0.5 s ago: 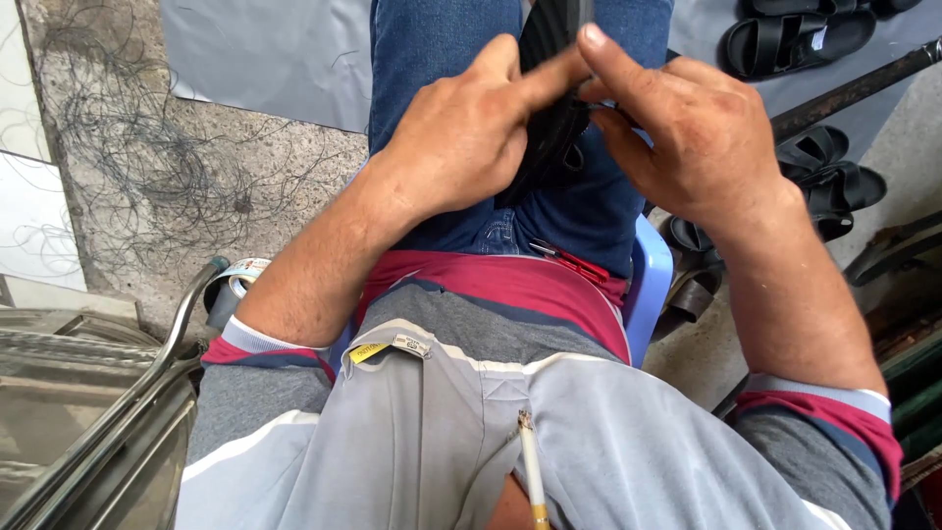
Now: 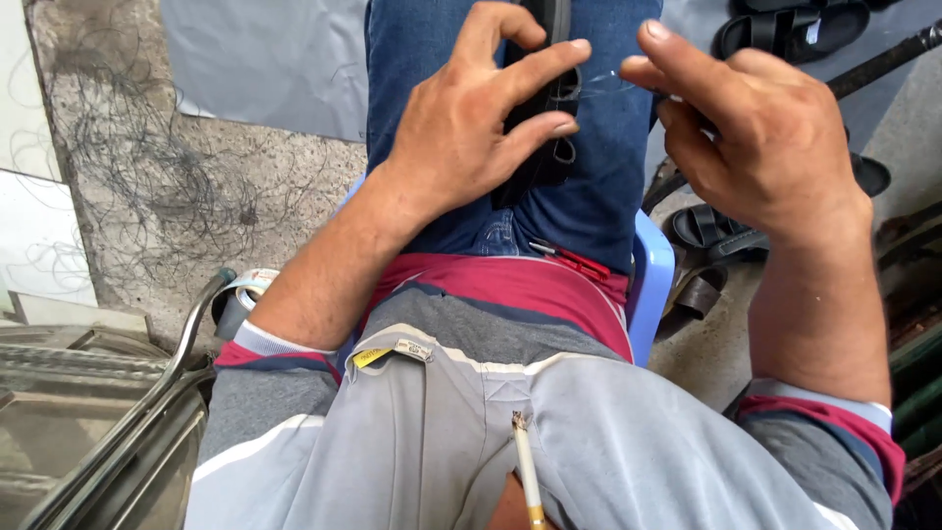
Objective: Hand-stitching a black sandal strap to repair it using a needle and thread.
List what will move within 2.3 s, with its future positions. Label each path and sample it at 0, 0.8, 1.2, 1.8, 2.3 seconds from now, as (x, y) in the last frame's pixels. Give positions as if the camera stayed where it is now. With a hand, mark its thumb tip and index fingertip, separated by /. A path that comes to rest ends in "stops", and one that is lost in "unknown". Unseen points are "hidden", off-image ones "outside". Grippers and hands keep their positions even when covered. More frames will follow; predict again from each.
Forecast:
sewing needle with thread: (618, 79) (569, 121) (581, 114) (591, 139) (643, 73)
left hand: (569, 123)/(578, 42) (538, 138)/(540, 128) (540, 139)/(542, 128) (526, 136)/(530, 90) (493, 188)/(521, 130)
right hand: (691, 93)/(657, 27) (584, 96)/(584, 101) (574, 108)/(574, 86) (611, 135)/(623, 141) (676, 3)/(637, 32)

